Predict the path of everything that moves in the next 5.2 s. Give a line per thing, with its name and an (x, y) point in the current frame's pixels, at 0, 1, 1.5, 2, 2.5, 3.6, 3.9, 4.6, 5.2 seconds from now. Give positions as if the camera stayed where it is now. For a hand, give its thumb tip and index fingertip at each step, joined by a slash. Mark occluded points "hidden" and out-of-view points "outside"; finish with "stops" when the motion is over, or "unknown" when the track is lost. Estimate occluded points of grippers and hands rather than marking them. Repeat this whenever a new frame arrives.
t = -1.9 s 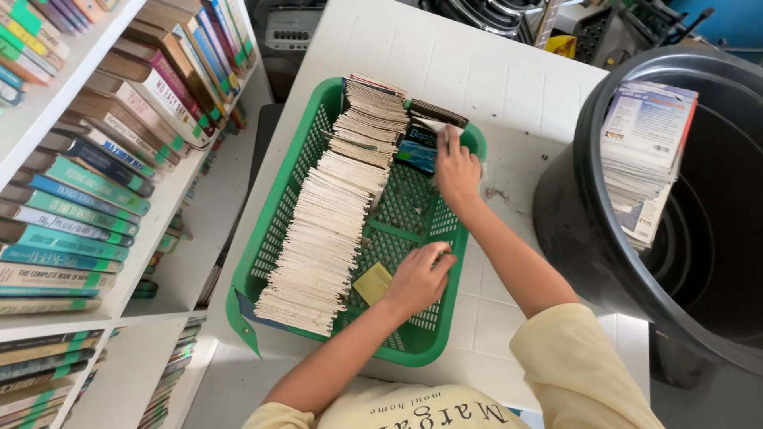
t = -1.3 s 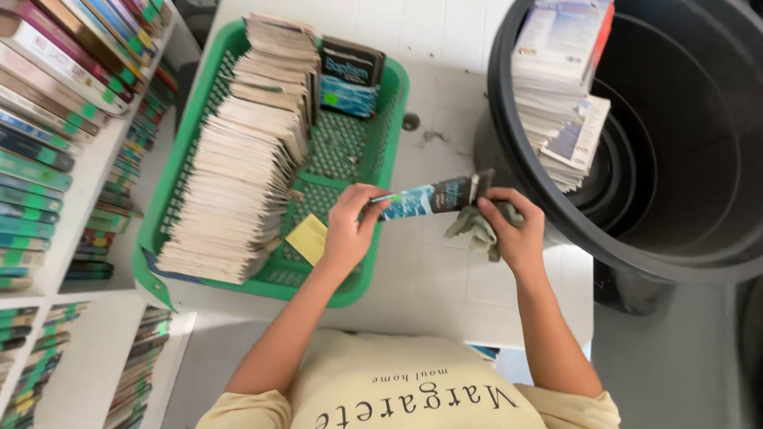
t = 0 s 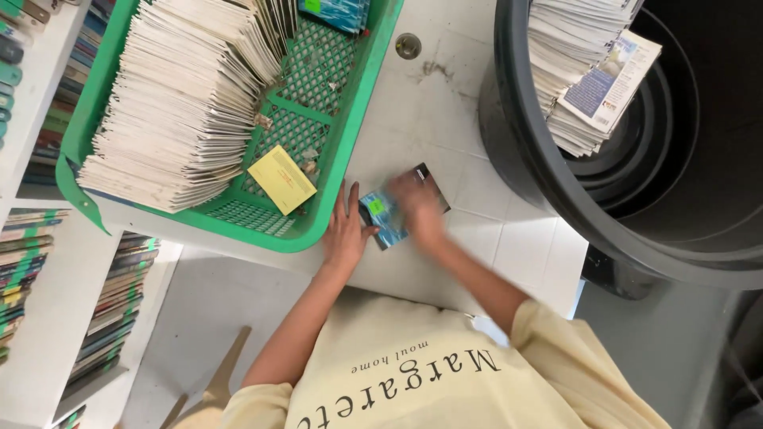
grey-green cleaning cloth: hidden (480, 246) (470, 224) (406, 161) (484, 211) (397, 215) (470, 213) (425, 121) (421, 172)
blue and black Baptism booklet: (403, 207) (401, 208) (419, 172) (392, 226) (392, 230) (384, 233) (394, 229) (398, 235) (399, 200)
left hand: (378, 232)/(356, 185) (415, 193)/(449, 183) (389, 197)/(381, 201) (367, 246)/(363, 253) (367, 276)/(375, 253) (367, 272)/(365, 258) (399, 218)/(426, 198) (358, 266)/(368, 250) (379, 233)/(368, 238)
right hand: (398, 203)/(390, 183) (491, 226)/(492, 209) (473, 196)/(472, 183) (423, 163)/(406, 139) (493, 192)/(495, 177) (401, 229)/(386, 217) (475, 191)/(473, 177) (426, 125)/(418, 110) (424, 159)/(416, 148)

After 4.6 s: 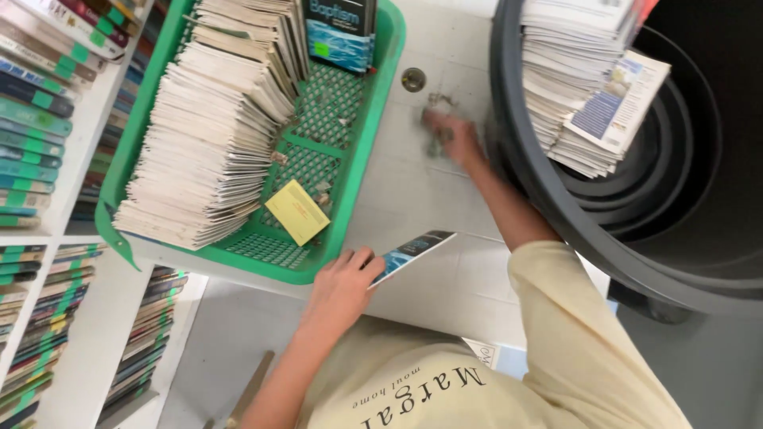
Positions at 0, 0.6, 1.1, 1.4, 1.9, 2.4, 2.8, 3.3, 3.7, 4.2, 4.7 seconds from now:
grey-green cleaning cloth: (435, 137) (431, 188) (397, 235) (448, 158) (424, 200) (438, 260) (634, 190) (592, 145) (676, 111) (425, 9) (385, 45)
blue and black Baptism booklet: (408, 254) (413, 217) (413, 221) (416, 227) (409, 222) (398, 197) (650, 44) (586, 84) (631, 79) stops
blue and black Baptism booklet: (340, 30) (340, 30) (340, 30) (340, 30) (340, 30) (340, 30) (340, 30) (340, 30) (340, 30) (340, 30) outside
left hand: (371, 284)/(379, 268) (393, 249)/(383, 254) (393, 254)/(387, 252) (393, 255)/(388, 255) (385, 250)/(382, 252) (367, 259)/(363, 260) (557, 120)/(548, 103) (610, 63)/(628, 35) (622, 58)/(638, 26) (340, 141)/(333, 127) (337, 173)/(343, 165)
right hand: (436, 141)/(427, 127) (434, 176)/(426, 165) (396, 220)/(380, 221) (455, 163)/(441, 128) (433, 187)/(417, 172) (435, 234)/(432, 212) (627, 135)/(640, 125) (587, 119)/(600, 117) (664, 74)/(684, 81) (371, 5)/outside (349, 23)/outside

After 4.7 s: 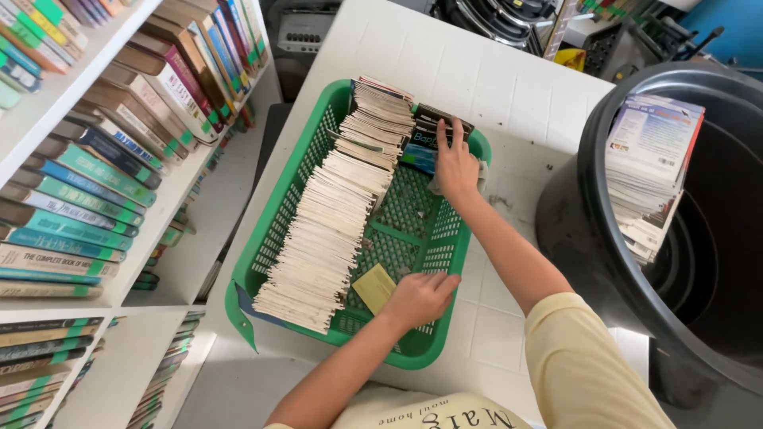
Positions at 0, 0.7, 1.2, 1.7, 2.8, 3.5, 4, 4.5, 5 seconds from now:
grey-green cleaning cloth: (479, 176) (561, 339) (493, 283) (490, 299) (581, 377) (592, 373) (540, 384) (473, 271) (525, 310)
blue and black Baptism booklet: (432, 143) (537, 324) (489, 352) (493, 347) (573, 337) (576, 349) (495, 330) (476, 351) (478, 342)
left hand: (449, 286)/(456, 279) (509, 324)/(510, 322) (456, 353)/(450, 352) (461, 347)/(454, 346) (538, 318)/(550, 293) (555, 346)/(561, 304) (492, 355)/(478, 342) (464, 377)/(442, 352) (494, 381)/(504, 360)
right hand: (448, 155)/(442, 121) (557, 305)/(556, 299) (495, 288)/(497, 279) (494, 295)/(488, 301) (601, 362)/(603, 365) (583, 357)/(595, 341) (525, 365)/(523, 348) (476, 254)/(472, 256) (521, 285)/(520, 280)

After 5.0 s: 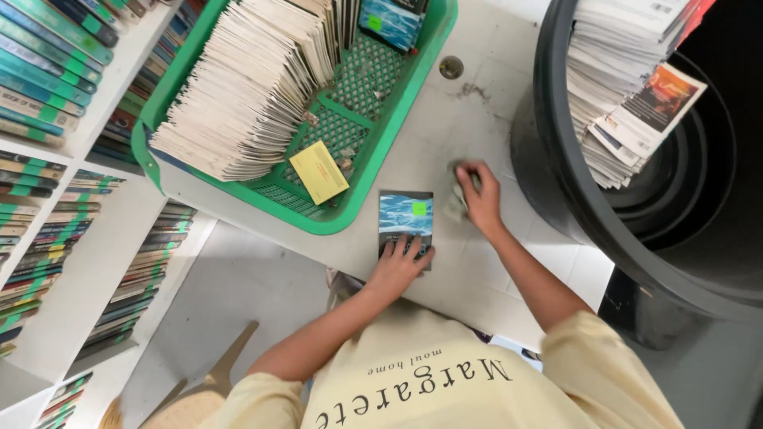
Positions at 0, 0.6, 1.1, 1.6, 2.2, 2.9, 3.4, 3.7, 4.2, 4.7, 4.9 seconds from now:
grey-green cleaning cloth: (458, 200) (462, 134) (469, 143) (410, 243) (422, 160) (474, 219) (475, 226) (408, 203) (449, 177) (459, 180) (386, 261)
blue and black Baptism booklet: (405, 229) (398, 163) (427, 205) (415, 209) (413, 218) (417, 224) (416, 218) (405, 241) (413, 244) stops
left hand: (421, 272)/(430, 249) (368, 208)/(381, 186) (387, 237)/(395, 214) (396, 249)/(376, 220) (405, 252)/(382, 230) (417, 217)/(419, 174) (391, 225)/(385, 233) (381, 258)/(376, 268) stops
right hand: (456, 172)/(458, 169) (476, 111)/(462, 124) (463, 146)/(474, 152) (401, 241)/(403, 234) (423, 144)/(427, 145) (481, 194)/(486, 198) (470, 214)/(475, 214) (407, 194)/(406, 203) (456, 158)/(457, 169) (464, 184)/(464, 179) (382, 234)/(382, 226)

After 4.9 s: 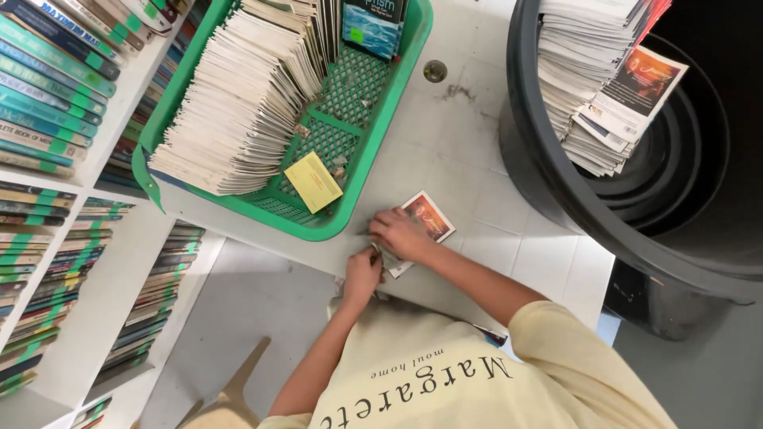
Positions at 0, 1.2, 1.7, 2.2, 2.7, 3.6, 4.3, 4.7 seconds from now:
grey-green cleaning cloth: (387, 253) (455, 202) (458, 255) (420, 222) (437, 212) (433, 142) (459, 203) (660, 144)
blue and black Baptism booklet: (414, 232) (407, 221) (419, 244) (402, 222) (369, 232) (344, 236) (434, 130) (637, 50)
left hand: (380, 251)/(382, 263) (377, 257)/(379, 247) (396, 264)/(390, 235) (388, 230)/(399, 214) (349, 232)/(353, 221) (315, 208)/(317, 204) (412, 62)/(416, 73) (613, 19)/outside
right hand: (382, 225)/(382, 218) (447, 182)/(454, 183) (435, 241)/(448, 242) (409, 203)/(411, 202) (431, 198)/(434, 190) (436, 126)/(434, 130) (440, 170)/(453, 161) (673, 90)/(663, 97)

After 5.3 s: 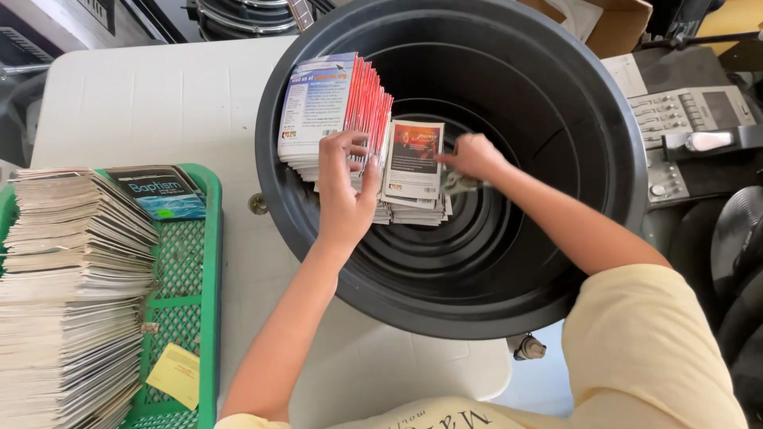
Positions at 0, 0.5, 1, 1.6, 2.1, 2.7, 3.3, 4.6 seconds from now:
grey-green cleaning cloth: (461, 182) (256, 224) (231, 194) (234, 279) (386, 350) (322, 304) (333, 329) (336, 402)
blue and black Baptism booklet: (414, 161) (437, 143) stops
blue and black Baptism booklet: (160, 193) (160, 193) (152, 190) (169, 269) (334, 346) (340, 356) (343, 354) (336, 353)
left hand: (373, 156)/(365, 134) (178, 245)/(153, 241) (155, 293)/(145, 281) (159, 292)/(157, 287) (323, 358)/(318, 354) (330, 386)/(288, 363) (333, 384)/(291, 361) (323, 394)/(315, 402)
right hand: (436, 164)/(459, 168) (217, 202)/(206, 183) (192, 188)/(157, 156) (210, 249)/(210, 246) (370, 333)/(371, 323) (319, 302)/(321, 299) (318, 324)/(329, 324) (310, 391)/(315, 382)

